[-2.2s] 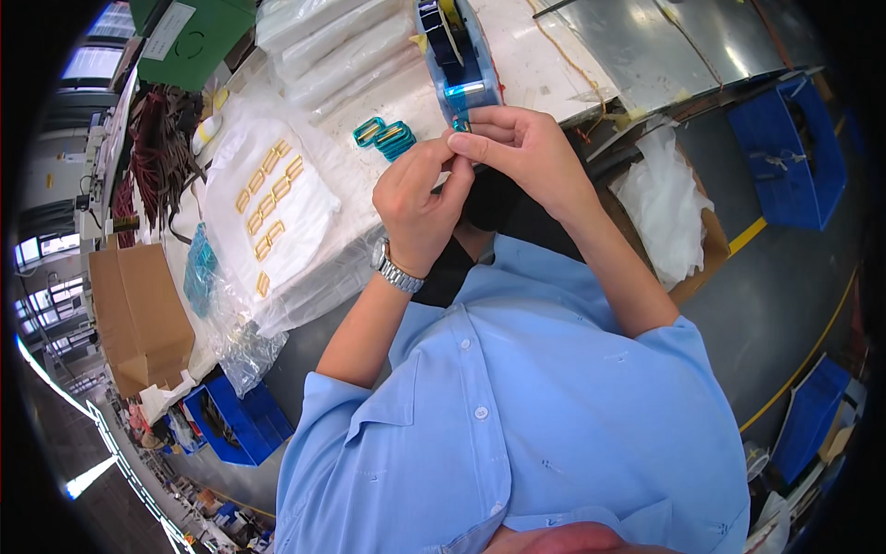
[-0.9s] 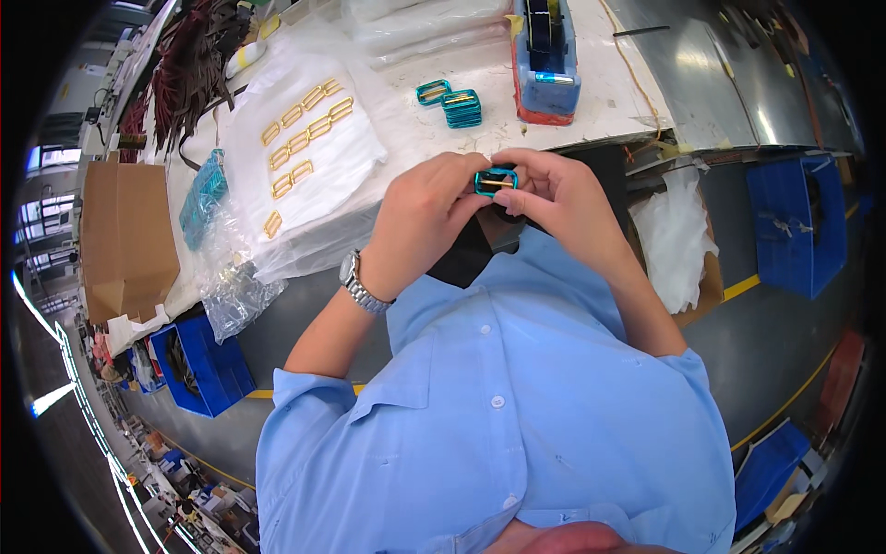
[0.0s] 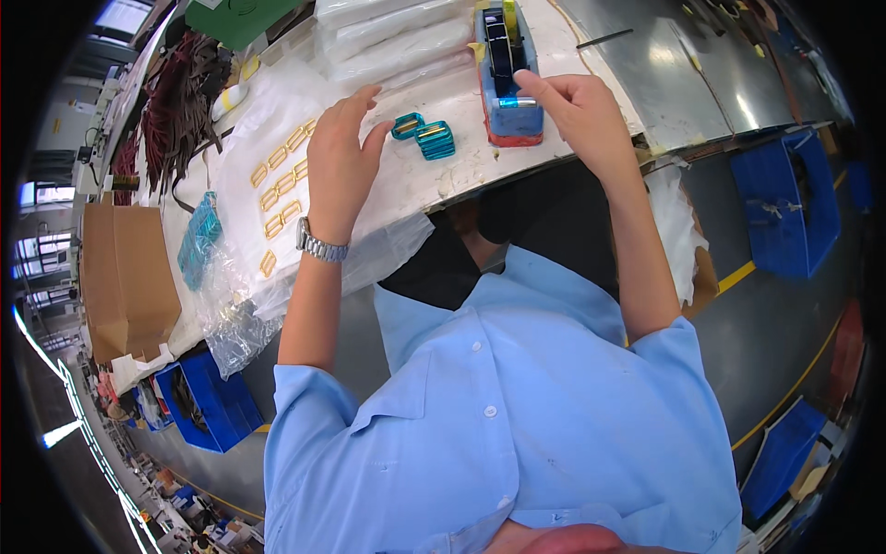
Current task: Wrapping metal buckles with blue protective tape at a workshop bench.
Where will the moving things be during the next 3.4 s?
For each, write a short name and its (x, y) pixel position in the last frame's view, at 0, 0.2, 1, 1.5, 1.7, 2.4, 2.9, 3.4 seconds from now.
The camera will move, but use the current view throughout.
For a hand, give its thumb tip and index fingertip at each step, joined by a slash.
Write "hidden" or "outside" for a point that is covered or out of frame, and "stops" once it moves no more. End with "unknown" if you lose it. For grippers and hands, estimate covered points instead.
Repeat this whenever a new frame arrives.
gold metal buckle: (267, 263) (267, 263) (267, 263) (267, 264) (272, 254) (470, 232) (515, 226) (518, 219)
strip of blue tape: (509, 98) (506, 100) (509, 172) (528, 163) (532, 166) (519, 177) (513, 172) (515, 170)
left hand: (390, 126)/(382, 101) (427, 103)/(428, 77) (460, 185)/(463, 180) (261, 261)/(258, 262) (272, 264)/(268, 265) (448, 230)/(454, 231) (511, 224)/(512, 226) (517, 214)/(516, 220)
right hand: (520, 84)/(527, 98) (505, 85)/(513, 94) (518, 227)/(519, 233) (532, 219)/(529, 227) (535, 221)/(531, 230) (526, 232)/(525, 232) (526, 237)/(518, 231) (528, 236)/(512, 225)

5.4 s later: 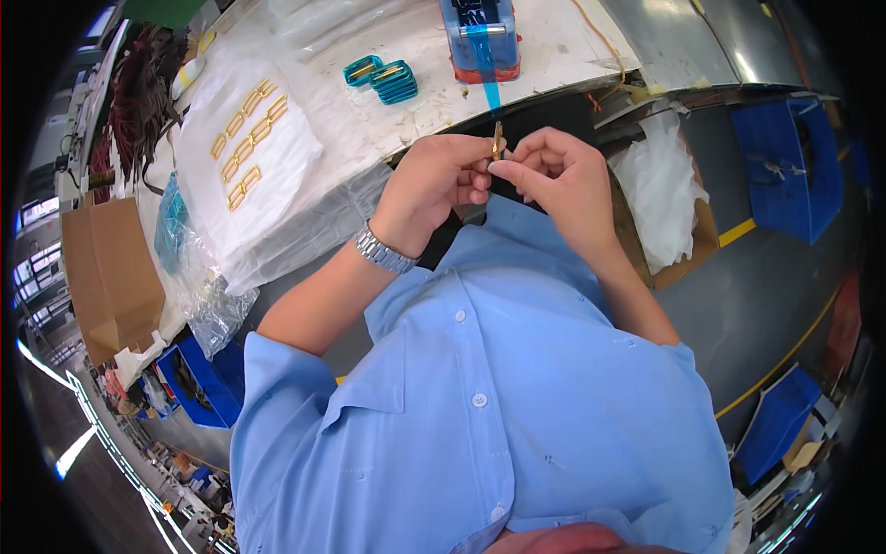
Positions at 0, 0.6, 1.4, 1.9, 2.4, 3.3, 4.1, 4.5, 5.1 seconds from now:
gold metal buckle: (498, 143) (490, 133) (492, 125) (483, 110) (475, 103) (479, 81) (487, 145) (457, 175) (366, 68)
strip of blue tape: (493, 94) (487, 84) (486, 82) (478, 65) (473, 60) (476, 52) hidden hidden hidden
left hand: (489, 141)/(500, 157) (482, 134)/(497, 145) (484, 152)/(487, 141) (484, 110)/(486, 124) (473, 84)/(464, 114) (471, 106)/(473, 70) (480, 160)/(480, 122) (447, 191)/(444, 152) (363, 85)/(353, 60)
right hand: (500, 177)/(507, 164) (489, 154)/(484, 117) (495, 139)/(482, 120) (504, 125)/(478, 121) (483, 127)/(475, 79) (476, 96)/(467, 81) (495, 167)/(483, 127) (475, 192)/(457, 150) (499, 133)/(490, 107)

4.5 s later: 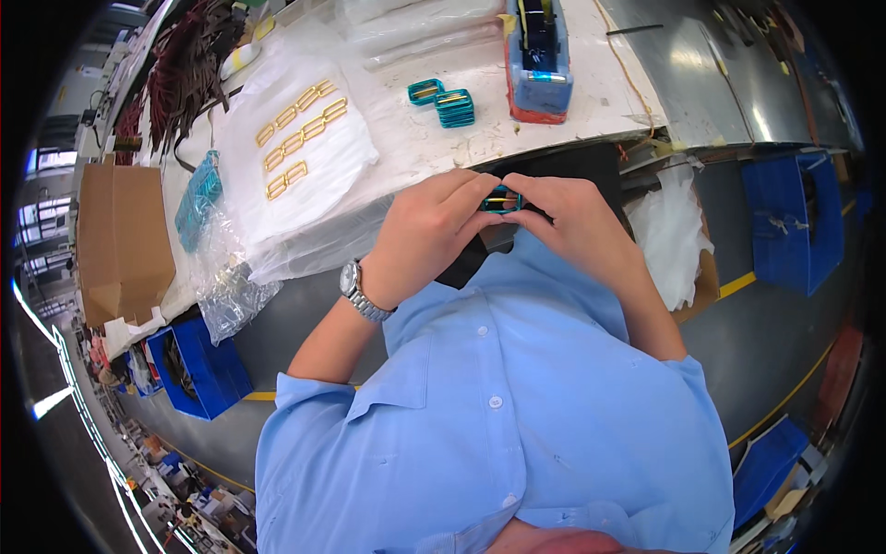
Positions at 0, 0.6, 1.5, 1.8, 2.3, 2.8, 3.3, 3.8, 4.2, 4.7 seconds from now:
gold metal buckle: (501, 201) (425, 88) hidden hidden (425, 88) stops
gold metal buckle: (277, 186) (277, 186) (277, 186) (277, 186) (279, 181) (371, 175) (532, 184) stops
left hand: (492, 214)/(497, 178) (420, 103)/(415, 78) (513, 37)/(541, 8) (467, 33)/outside (286, 184)/(282, 180) (284, 160)/(283, 156) (521, 173)/(521, 181) (525, 174)/(524, 181) stops
right hand: (514, 219)/(504, 178) (546, 169)/(539, 145) (541, 187)/(542, 194) (536, 195)/(540, 200) (545, 189)/(538, 194) (539, 193)/(535, 192) (535, 202)/(527, 192) stops

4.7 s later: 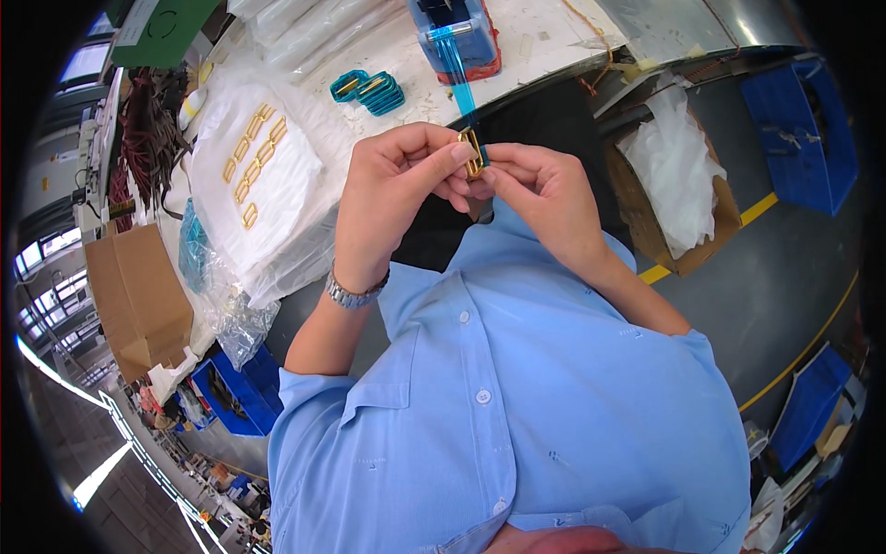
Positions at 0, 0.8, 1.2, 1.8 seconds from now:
gold metal buckle: (471, 154) (478, 141) (481, 144) (475, 131)
left hand: (464, 143)/(469, 153) (474, 136)/(479, 143) stops

